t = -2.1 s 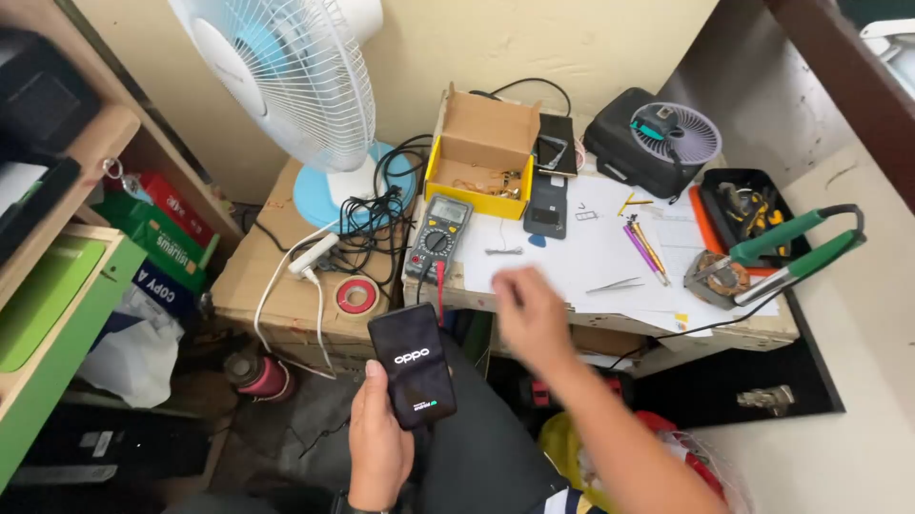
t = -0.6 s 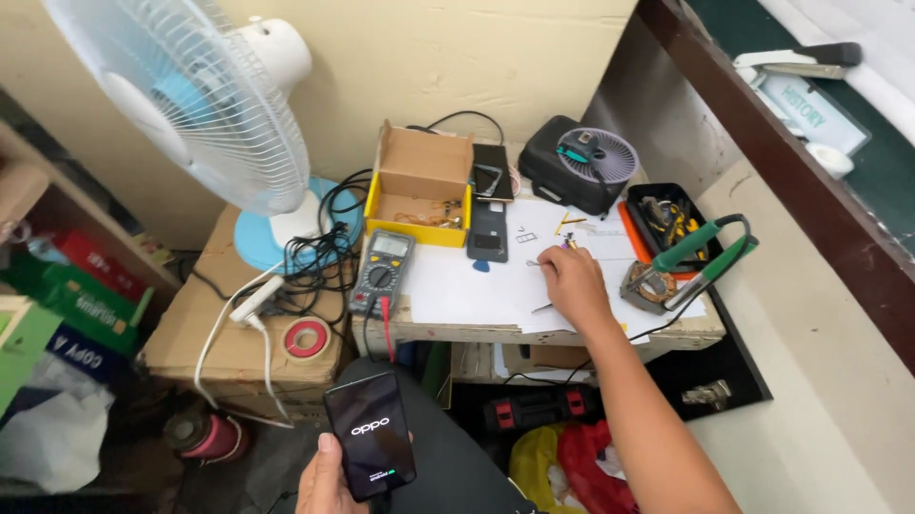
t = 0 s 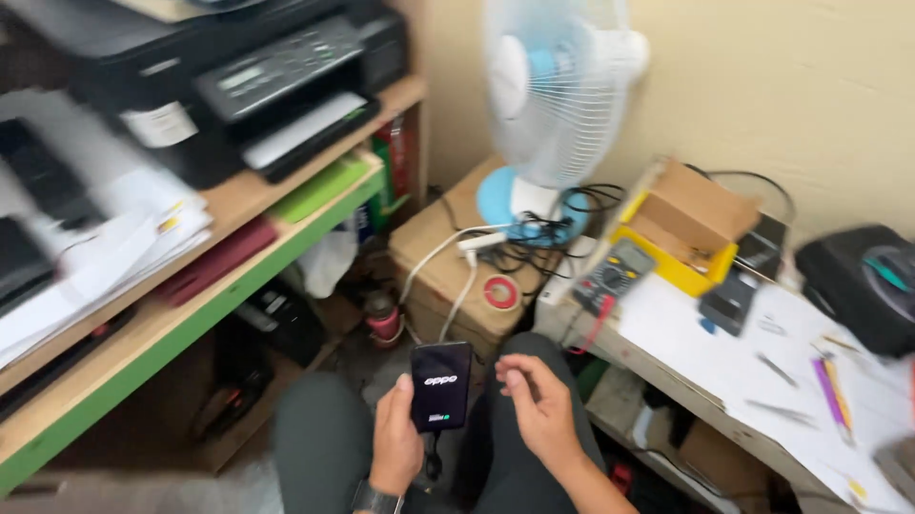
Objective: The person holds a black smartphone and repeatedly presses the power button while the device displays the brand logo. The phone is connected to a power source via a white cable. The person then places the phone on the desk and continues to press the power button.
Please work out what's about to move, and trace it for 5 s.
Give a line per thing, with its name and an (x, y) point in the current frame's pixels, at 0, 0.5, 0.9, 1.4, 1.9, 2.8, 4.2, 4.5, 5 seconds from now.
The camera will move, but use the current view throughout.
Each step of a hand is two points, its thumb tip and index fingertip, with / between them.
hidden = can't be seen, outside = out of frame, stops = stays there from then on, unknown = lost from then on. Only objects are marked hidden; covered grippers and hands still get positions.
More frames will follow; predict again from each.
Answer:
left hand: (402, 380)/(424, 399) (403, 371)/(430, 389) (411, 373)/(413, 406) (406, 373)/(435, 392) (398, 380)/(422, 396) (401, 378)/(419, 404) (401, 379)/(427, 385) (402, 375)/(436, 382) (401, 375)/(439, 377)
right hand: (512, 373)/(501, 365) (483, 390)/(469, 382) (477, 392)/(473, 403) (469, 394)/(467, 407) stops

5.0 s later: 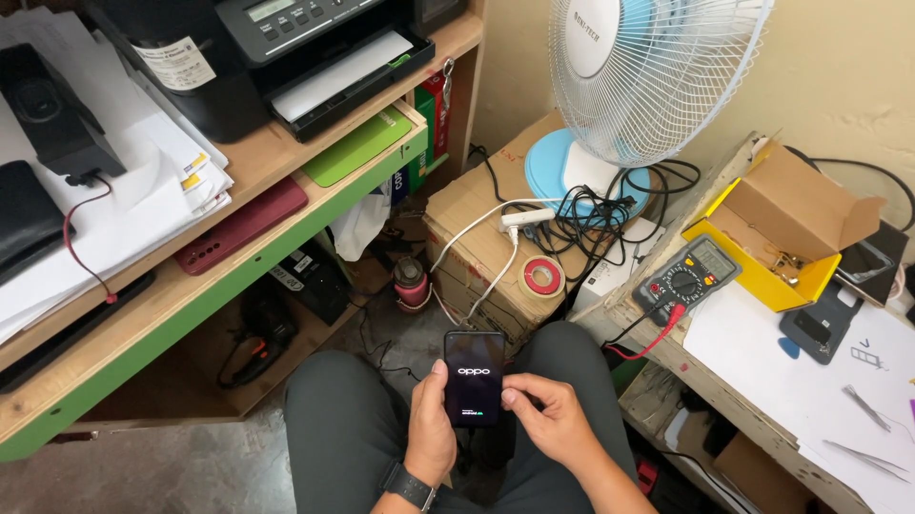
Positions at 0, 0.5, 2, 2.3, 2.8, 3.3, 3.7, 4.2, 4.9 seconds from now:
left hand: (439, 361)/(478, 368) (440, 361)/(473, 375) (436, 364)/(471, 372) (444, 365)/(463, 386) (437, 362)/(467, 377) (437, 363)/(468, 377) (437, 363)/(474, 372) (437, 362)/(474, 374) (430, 355)/(469, 342)
right hand: (504, 391)/(499, 396) (505, 391)/(499, 397) (517, 392)/(507, 390) (514, 393)/(507, 392) (500, 390)/(496, 396) (503, 391)/(498, 401) (503, 392)/(498, 401) (503, 391)/(497, 401) (505, 383)/(499, 343)

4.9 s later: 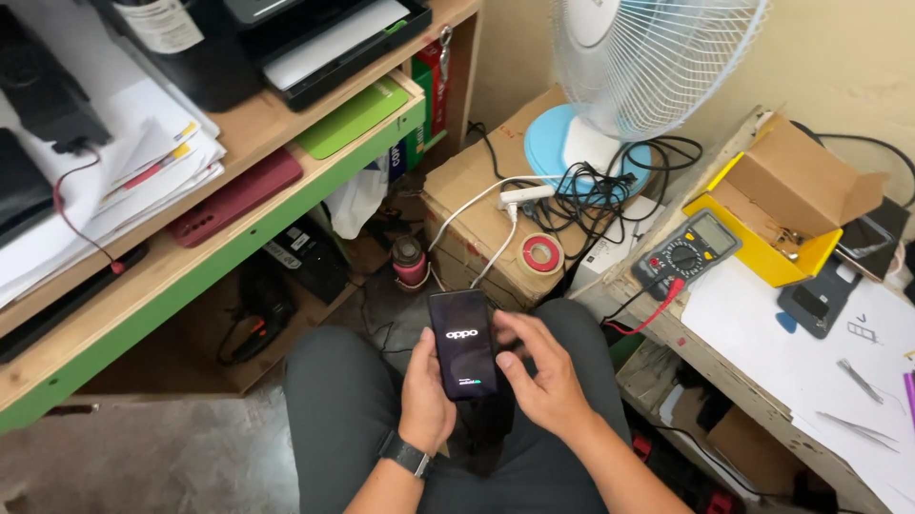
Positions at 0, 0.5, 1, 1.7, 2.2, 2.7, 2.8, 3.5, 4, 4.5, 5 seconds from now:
left hand: (428, 328)/(467, 317) (428, 330)/(475, 328) (414, 329)/(469, 326) (406, 331)/(465, 332) (421, 325)/(455, 316) (430, 330)/(466, 336) (435, 332)/(467, 336) (439, 334)/(472, 337) (442, 333)/(473, 330) stops
right hand: (503, 355)/(497, 316) (486, 329)/(454, 306) (489, 406)/(460, 372) (447, 437)/(437, 352) (474, 476)/(463, 431) (489, 362)/(507, 367) (493, 341)/(496, 326) (505, 328)/(503, 308) (511, 336)/(508, 309) stops

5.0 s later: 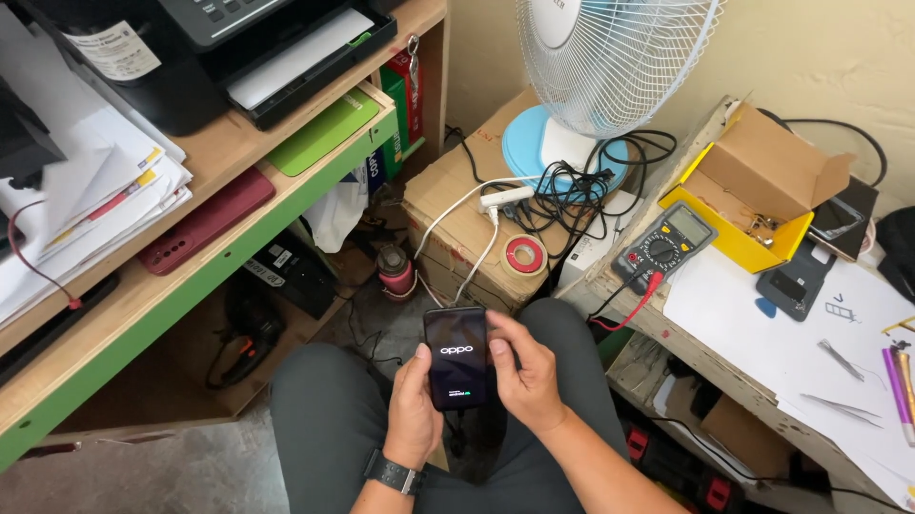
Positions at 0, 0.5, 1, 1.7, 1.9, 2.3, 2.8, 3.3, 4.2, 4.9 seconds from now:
black OPPO smartphone: (457, 357) (477, 338) (517, 344) (561, 344) (569, 343) (563, 342) (557, 341) (556, 343) (547, 343) (545, 344)
left hand: (424, 344)/(457, 338) (437, 327)/(477, 314) (483, 331)/(514, 355) (533, 352)/(542, 339) (557, 367)/(553, 334) (561, 377)/(546, 330) (530, 427)/(545, 334) (518, 374)/(539, 330) (513, 388)/(522, 341) (513, 396)/(519, 346)
right hand: (497, 343)/(491, 316) (520, 340)/(499, 320) (553, 356)/(525, 333) (592, 355)/(565, 339) (596, 353)/(572, 334) (591, 350)/(567, 334) (592, 344)/(548, 326) (592, 344)/(547, 327) (581, 345)/(539, 332) (582, 346)/(538, 330)

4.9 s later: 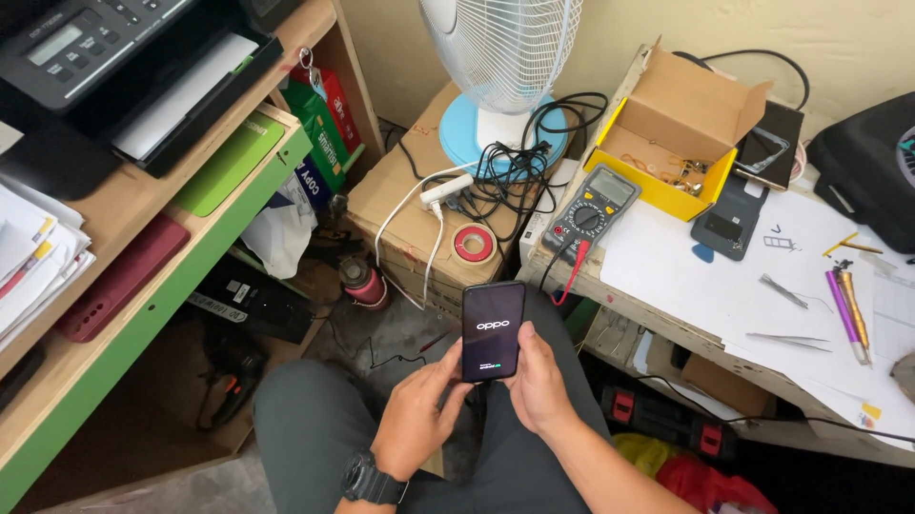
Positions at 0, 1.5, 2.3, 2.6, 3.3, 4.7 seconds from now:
black OPPO smartphone: (492, 331) (485, 329) (470, 331) stops
left hand: (468, 389)/(464, 339) (440, 335)/(471, 322) (437, 331)/(473, 321) (437, 329)/(470, 321) stops
right hand: (528, 326)/(488, 317) (523, 326)/(485, 322) (516, 325)/(479, 323) (516, 326)/(476, 323) (511, 323)/(470, 324) (508, 323)/(467, 326)

